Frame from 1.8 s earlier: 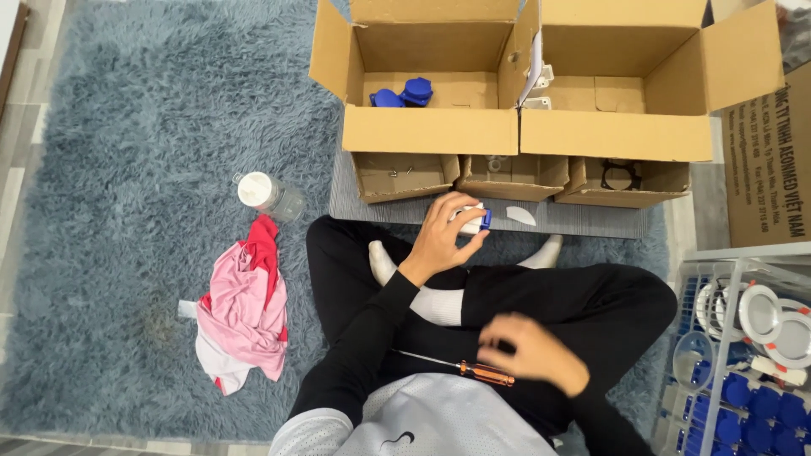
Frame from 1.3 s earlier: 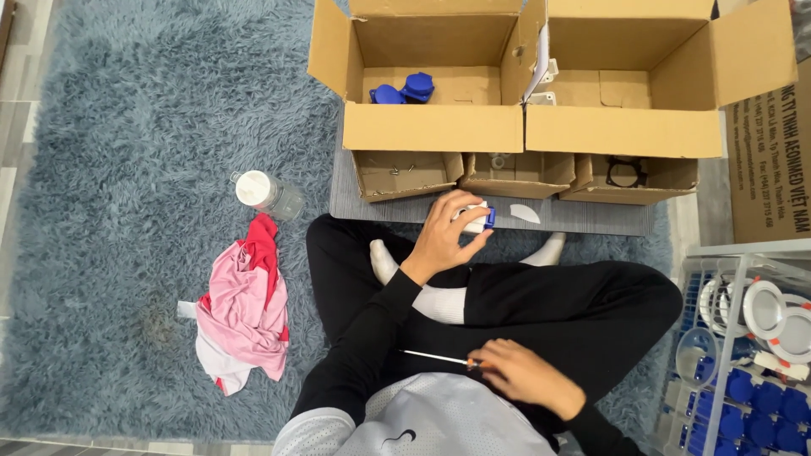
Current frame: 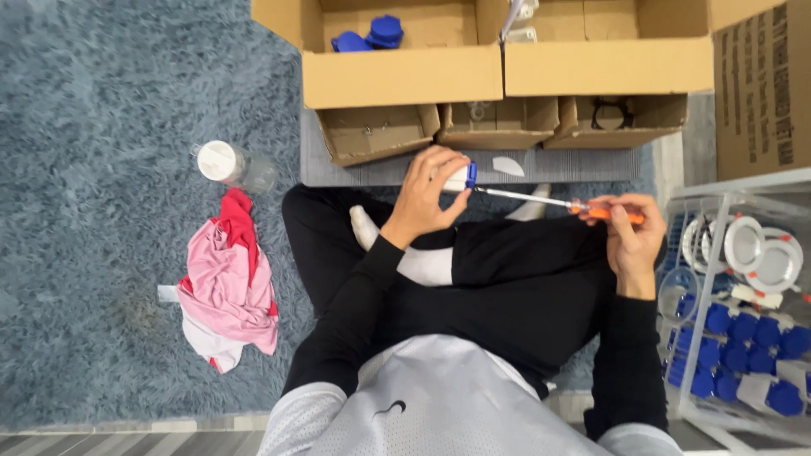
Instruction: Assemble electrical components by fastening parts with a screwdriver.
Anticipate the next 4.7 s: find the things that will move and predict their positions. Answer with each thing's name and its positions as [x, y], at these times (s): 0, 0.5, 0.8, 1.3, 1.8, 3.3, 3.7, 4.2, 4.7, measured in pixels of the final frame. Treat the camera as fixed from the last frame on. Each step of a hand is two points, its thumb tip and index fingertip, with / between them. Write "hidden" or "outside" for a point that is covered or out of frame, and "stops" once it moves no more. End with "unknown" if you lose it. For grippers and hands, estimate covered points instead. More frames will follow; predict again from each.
orange-handled screwdriver: [575, 206] [566, 200] [566, 198] [561, 200] [560, 203] [559, 199] stops
right hand: [614, 206]/[616, 203] [609, 199]/[607, 192] [608, 193]/[603, 190] [593, 205]/[592, 193] [601, 186]/[580, 203] [595, 188]/[575, 193] [588, 203]/[590, 191] [591, 190]/[586, 184] [598, 181]/[579, 188]

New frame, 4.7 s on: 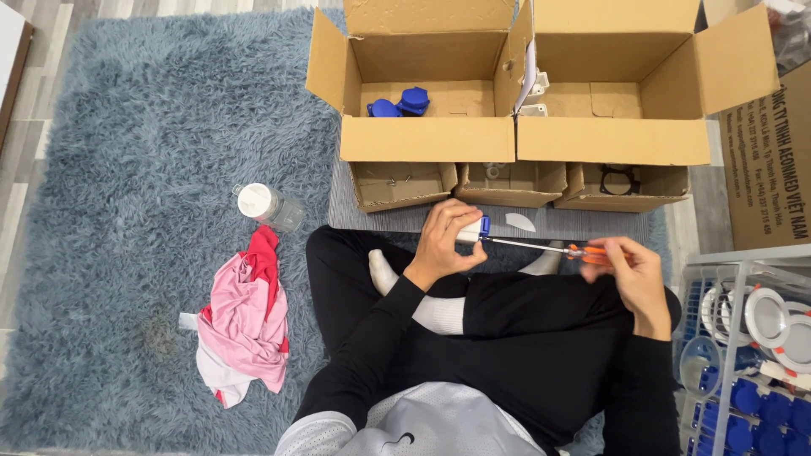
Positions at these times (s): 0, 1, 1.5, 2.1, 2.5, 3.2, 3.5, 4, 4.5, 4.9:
orange-handled screwdriver: [572, 252] [574, 248] [576, 251] [586, 258] [579, 270] [586, 272] [591, 269] [591, 260] [577, 256] [575, 258]
left hand: [477, 238]/[479, 213] [479, 238]/[479, 214] [478, 238]/[477, 214] [489, 233]/[492, 220] [493, 248]/[493, 242] [461, 224]/[461, 212] [482, 245]/[474, 204] [460, 240]/[475, 217] [464, 238]/[476, 224] [463, 235]/[475, 224]
right hand: [607, 240]/[590, 246] [601, 258]/[604, 246] [602, 255]/[600, 250] [608, 269]/[613, 262] [605, 283]/[608, 274] [613, 290]/[615, 282] [624, 281]/[628, 272] [631, 262]/[634, 261] [617, 256]/[620, 255] [610, 250]/[604, 257]

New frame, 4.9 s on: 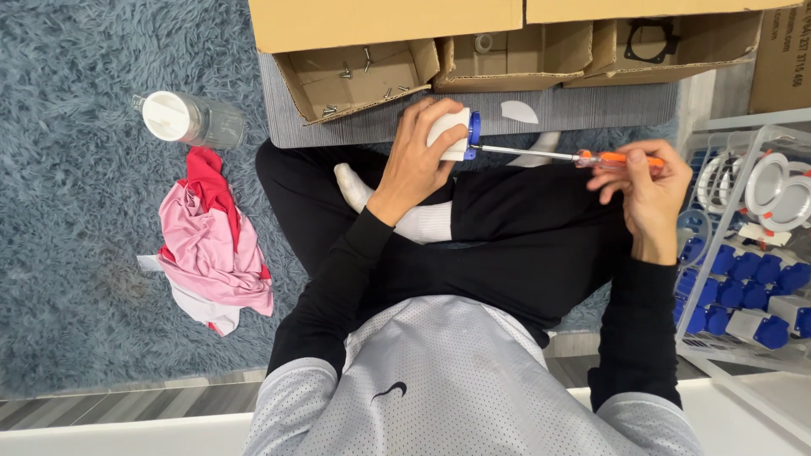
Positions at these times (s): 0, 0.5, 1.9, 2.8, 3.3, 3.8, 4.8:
left hand: [446, 142]/[463, 131] [446, 145]/[462, 131] [447, 145]/[463, 131] [449, 146]/[476, 122] [451, 146]/[474, 123] [464, 153]/[476, 124] [465, 151]/[478, 126]
right hand: [630, 148]/[618, 154] [609, 174]/[622, 157] [606, 171]/[617, 153] [623, 142]/[598, 157] [603, 177]/[615, 156] [603, 173]/[610, 159] [606, 151]/[599, 147]

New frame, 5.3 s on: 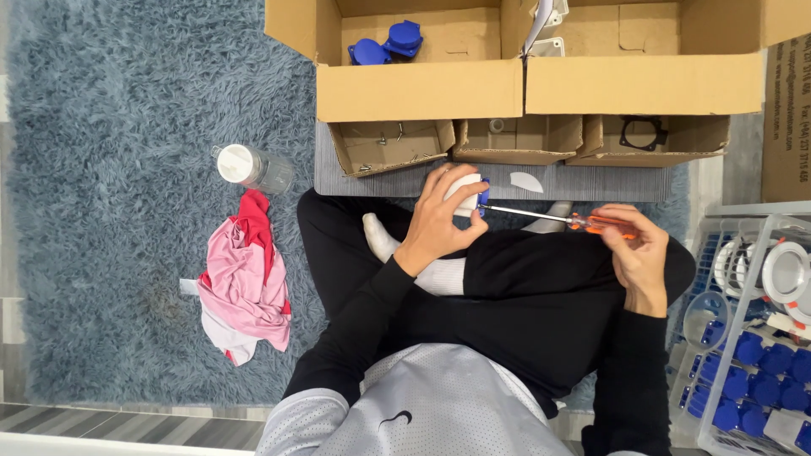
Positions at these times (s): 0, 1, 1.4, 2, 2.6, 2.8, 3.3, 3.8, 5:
orange-handled screwdriver: [575, 222] [581, 218] [580, 219] [582, 220] [590, 221] stops
left hand: [473, 211]/[484, 187] [476, 206]/[485, 189] [477, 207]/[485, 190] [478, 206]/[486, 189] [479, 210]/[486, 198] [479, 210]/[483, 207] [480, 210]/[483, 208] [478, 199]/[477, 200] [485, 197]/[489, 188]
right hand: [602, 227]/[601, 214] [601, 230]/[612, 215] [605, 224]/[612, 213] [602, 228]/[610, 219] [613, 230]/[619, 220] stops

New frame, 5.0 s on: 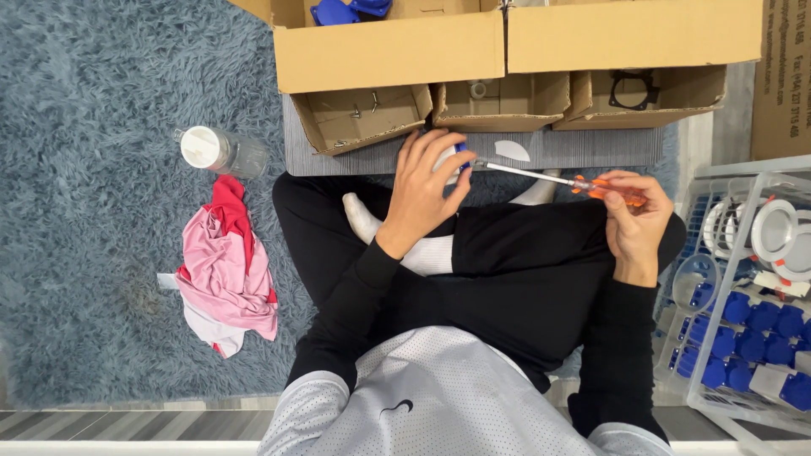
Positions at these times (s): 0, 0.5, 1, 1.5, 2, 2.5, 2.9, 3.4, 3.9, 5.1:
orange-handled screwdriver: [579, 185] [583, 192] [596, 191] [601, 185] [595, 187] [595, 194] [589, 192] [578, 182] [570, 186] [566, 188]
left hand: [468, 168]/[472, 157] [496, 194]/[503, 173] [436, 158]/[446, 151] [445, 172]/[434, 150] [462, 179]/[448, 135] [455, 168]/[460, 154] [462, 170]/[460, 164] [463, 172]/[463, 162] [460, 178]/[467, 167] [455, 177]/[464, 170]
right hand: [608, 192]/[613, 185] [614, 198]/[621, 191] [626, 198]/[632, 190] [632, 198]/[638, 187] [634, 195]/[631, 184] [640, 201]/[643, 196] [642, 192]/[644, 190] [625, 180]/[628, 178] [598, 191]/[598, 184] [608, 170]/[589, 184]

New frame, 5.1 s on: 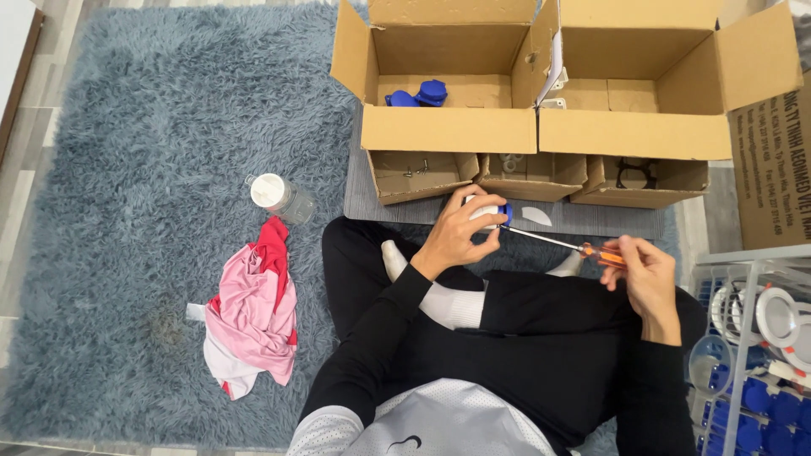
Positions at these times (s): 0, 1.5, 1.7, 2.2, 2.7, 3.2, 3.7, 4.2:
orange-handled screwdriver: [585, 251] [588, 245] [588, 247] [588, 247] [589, 247] [592, 246] [603, 249] [609, 256]
right hand: [621, 237]/[605, 249] [613, 257]/[619, 245] [622, 238]/[608, 239] [618, 239]/[608, 240] [619, 239]/[607, 239] [624, 237]/[610, 239] [633, 253]/[628, 249] [641, 260]/[635, 257]

